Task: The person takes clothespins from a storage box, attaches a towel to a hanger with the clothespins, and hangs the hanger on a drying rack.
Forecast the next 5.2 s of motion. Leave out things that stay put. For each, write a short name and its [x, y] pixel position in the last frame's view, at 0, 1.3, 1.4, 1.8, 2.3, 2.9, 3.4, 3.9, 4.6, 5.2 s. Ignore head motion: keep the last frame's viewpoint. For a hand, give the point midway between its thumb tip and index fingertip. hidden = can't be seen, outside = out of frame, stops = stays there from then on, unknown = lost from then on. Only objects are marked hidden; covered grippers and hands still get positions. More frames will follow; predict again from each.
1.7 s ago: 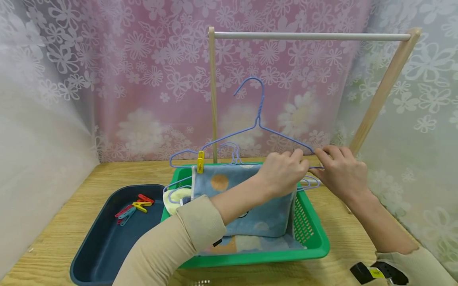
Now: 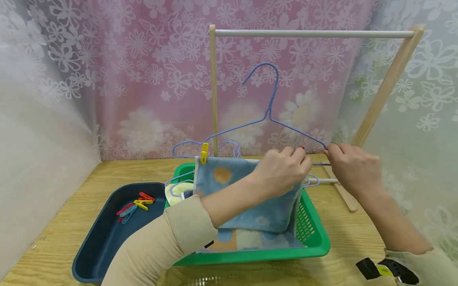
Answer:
blue wire hanger: [268, 117] [311, 78] [319, 74] [343, 59] [374, 38] [388, 34] [400, 39] [382, 57] [378, 77] [379, 78]
light blue Mickey towel: [250, 208] [275, 179] [280, 175] [296, 166] [317, 153] [331, 135] [340, 133] [342, 140] [340, 150] [341, 151]
yellow clothespin: [205, 153] [236, 116] [241, 111] [259, 96] [281, 78] [300, 69] [315, 68] [314, 84] [319, 95] [322, 96]
red clothespin: [301, 149] [342, 134] [348, 130] [372, 121] [400, 104] [408, 95] [412, 98] [398, 109] [390, 127] [389, 129]
left hand: [307, 159] [219, 140] [213, 135] [215, 127] [225, 125] [222, 122] stops
right hand: [334, 152] [384, 125] [391, 122] [420, 115] [454, 100] outside outside [450, 108] [438, 129] [432, 121]

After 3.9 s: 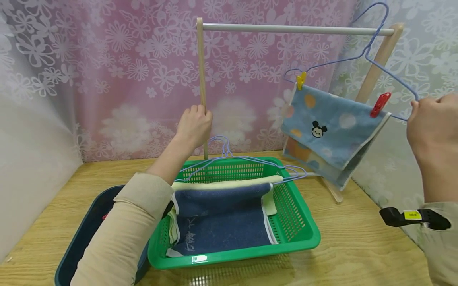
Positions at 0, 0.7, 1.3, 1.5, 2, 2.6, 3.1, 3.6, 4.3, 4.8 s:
blue wire hanger: [365, 54] [362, 73] stops
light blue Mickey towel: [328, 135] [327, 145] [328, 146] [328, 146] [331, 143] stops
yellow clothespin: [301, 80] [306, 91] [309, 92] stops
red clothespin: [380, 104] [373, 121] stops
left hand: [211, 119] [211, 118] [211, 118] [211, 119] [206, 127] [190, 163] [179, 194] [167, 209] [168, 216] [168, 216]
right hand: [426, 103] [416, 123] [411, 116] [403, 114] [327, 135] [290, 151] [283, 157] [284, 168] [286, 175] [290, 176]

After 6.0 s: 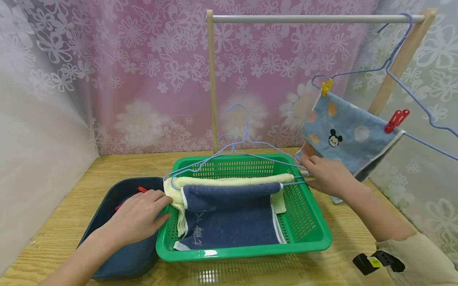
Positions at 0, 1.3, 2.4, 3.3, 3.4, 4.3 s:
blue wire hanger: [246, 140] [250, 133] [273, 105] [286, 88] [286, 89] [285, 93]
navy towel with lettering: [230, 214] [230, 211] [232, 201] [232, 187] [232, 187] [234, 190]
left hand: [176, 210] [176, 210] [176, 211] [151, 186] [150, 183] [143, 185]
right hand: [309, 175] [313, 165] [329, 148] [336, 139] stops

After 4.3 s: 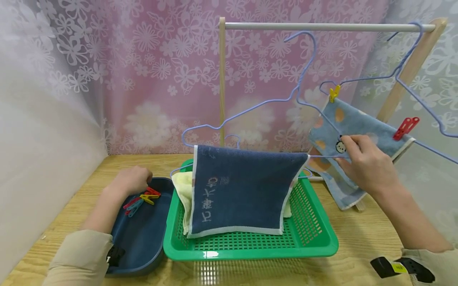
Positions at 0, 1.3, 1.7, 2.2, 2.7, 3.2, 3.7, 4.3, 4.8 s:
blue wire hanger: [295, 98] [292, 102] [292, 102] [289, 104] stops
red clothespin: [131, 203] hidden hidden hidden hidden hidden hidden [155, 168] [160, 166]
left hand: [151, 185] [156, 198] [156, 198] [155, 196] [155, 191] [153, 184] [151, 178] [160, 167] [170, 166]

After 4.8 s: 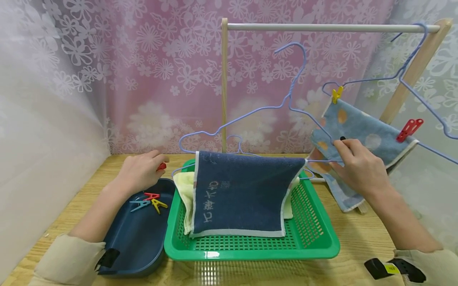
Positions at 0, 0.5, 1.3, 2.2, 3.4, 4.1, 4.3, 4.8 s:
blue wire hanger: [288, 105] [287, 106] [287, 106] [283, 105] [281, 105] [276, 103] stops
red clothespin: [161, 167] [158, 167] [159, 163] [162, 161] [178, 161] [184, 162] [189, 163] [203, 154]
left hand: [171, 166] [168, 166] [171, 165] [173, 163] [190, 159] [192, 166] [197, 167] [206, 162]

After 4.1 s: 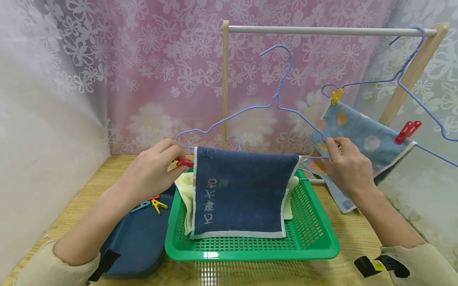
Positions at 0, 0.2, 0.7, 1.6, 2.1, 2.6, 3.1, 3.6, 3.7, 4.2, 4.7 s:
red clothespin: [185, 163] [189, 163] [204, 154] [211, 155] [205, 148] [204, 148] hidden hidden hidden hidden hidden
left hand: [192, 167] [197, 167] [207, 163] [218, 158] [216, 146] [216, 142] [215, 146] [215, 148] [215, 148] [213, 151] [213, 152]

